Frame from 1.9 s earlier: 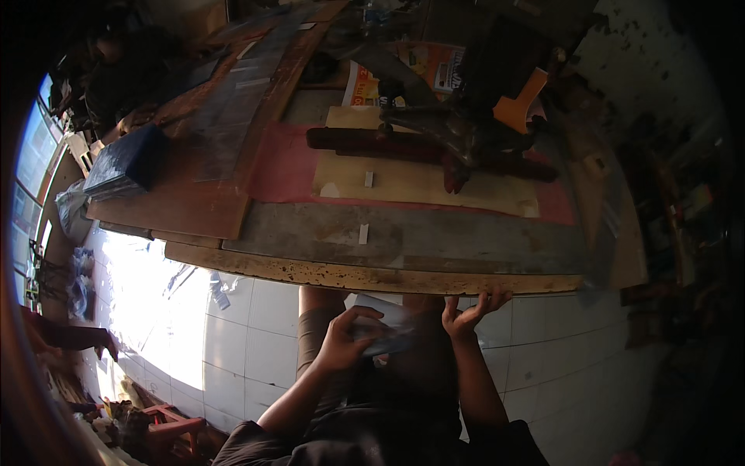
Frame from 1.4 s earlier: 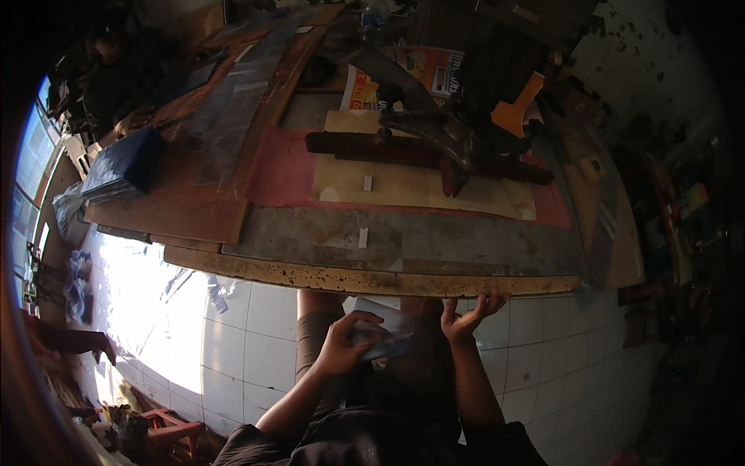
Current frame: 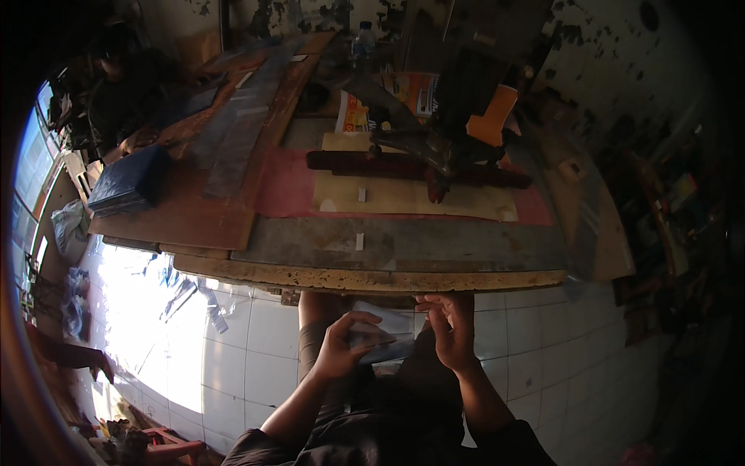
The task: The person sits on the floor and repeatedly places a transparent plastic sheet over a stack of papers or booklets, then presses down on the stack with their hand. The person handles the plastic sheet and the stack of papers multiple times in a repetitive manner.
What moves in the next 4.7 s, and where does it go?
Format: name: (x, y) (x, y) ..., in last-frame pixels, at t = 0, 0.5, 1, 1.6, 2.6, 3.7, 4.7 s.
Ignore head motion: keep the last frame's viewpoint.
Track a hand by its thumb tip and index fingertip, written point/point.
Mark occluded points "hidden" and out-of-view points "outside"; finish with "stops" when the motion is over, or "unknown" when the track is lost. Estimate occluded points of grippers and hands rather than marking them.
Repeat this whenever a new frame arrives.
transparent plastic sheet: (387, 334) (393, 334) (401, 348) (403, 348) (404, 348) (421, 334) (425, 327)
left hand: (377, 340)/(375, 322) (381, 340)/(379, 321) (394, 352)/(398, 338) (394, 350)/(398, 337) (397, 348)/(401, 336) (417, 333)/(417, 312) (419, 324)/(419, 300)
right hand: (431, 312)/(428, 297) (407, 221)/(399, 206) (466, 252)/(470, 220) (476, 257)/(476, 234) (517, 242)/(477, 231) (630, 157)/(564, 125) (412, 383)/(402, 384)

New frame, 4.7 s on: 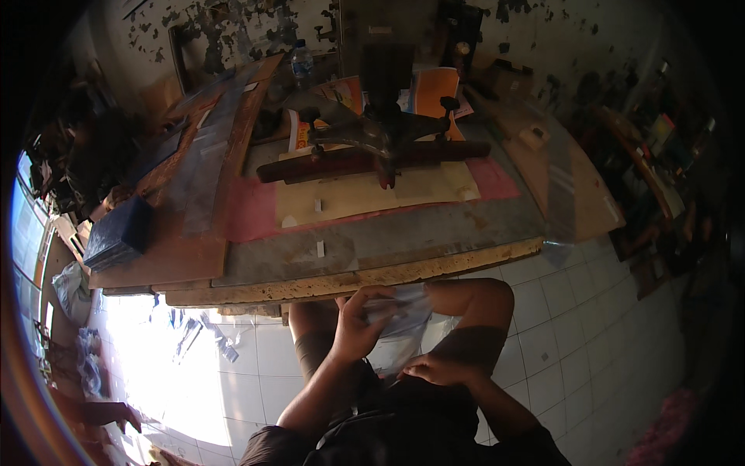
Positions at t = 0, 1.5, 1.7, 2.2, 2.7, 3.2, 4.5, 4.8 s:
transparent plastic sheet: (400, 319) (452, 287) (458, 285) (460, 285) (447, 302) (395, 330) (378, 337) (380, 337)
left hand: (395, 317)/(389, 295) (410, 366)/(420, 342) (409, 367)/(419, 346) (411, 370)/(419, 346) (401, 381)/(410, 358) (387, 356)/(371, 309) (372, 341)/(374, 331) (373, 345)/(376, 335)
right hand: (407, 377)/(398, 380) (487, 225)/(514, 194) (495, 213)/(502, 198) (508, 208)/(512, 201) (488, 237)/(492, 234) (434, 301)/(434, 301) (363, 213)/(355, 192) (356, 244)/(357, 216)

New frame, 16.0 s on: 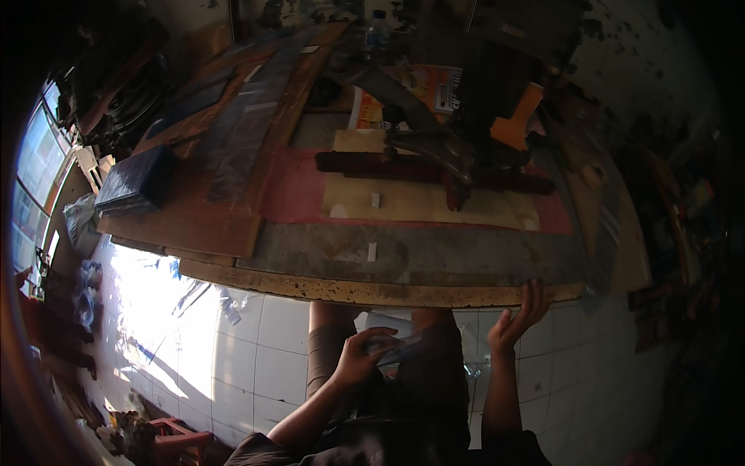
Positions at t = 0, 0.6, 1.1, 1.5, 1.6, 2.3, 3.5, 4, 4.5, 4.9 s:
right hand: (511, 305)/(529, 284) (501, 312)/(527, 294) (501, 311)/(528, 295) (499, 312)/(529, 296) (498, 311)/(528, 297) (497, 312)/(527, 298) (410, 181)/(420, 159) (411, 178)/(416, 171) (411, 218)/(413, 194) (413, 230)/(417, 204)

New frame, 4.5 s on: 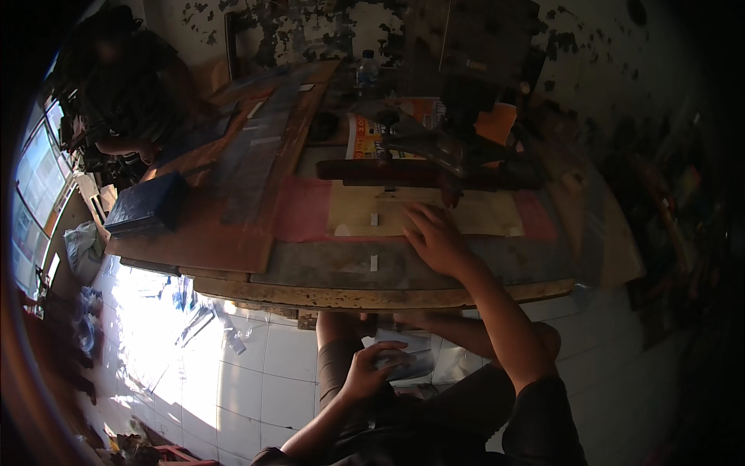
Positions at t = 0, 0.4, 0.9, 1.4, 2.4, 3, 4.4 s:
right hand: (409, 234)/(410, 213) (412, 244)/(413, 221) (410, 240)/(412, 217) (409, 240)/(412, 216) (410, 244)/(412, 217) (410, 243)/(412, 216) (455, 319)/(482, 309)

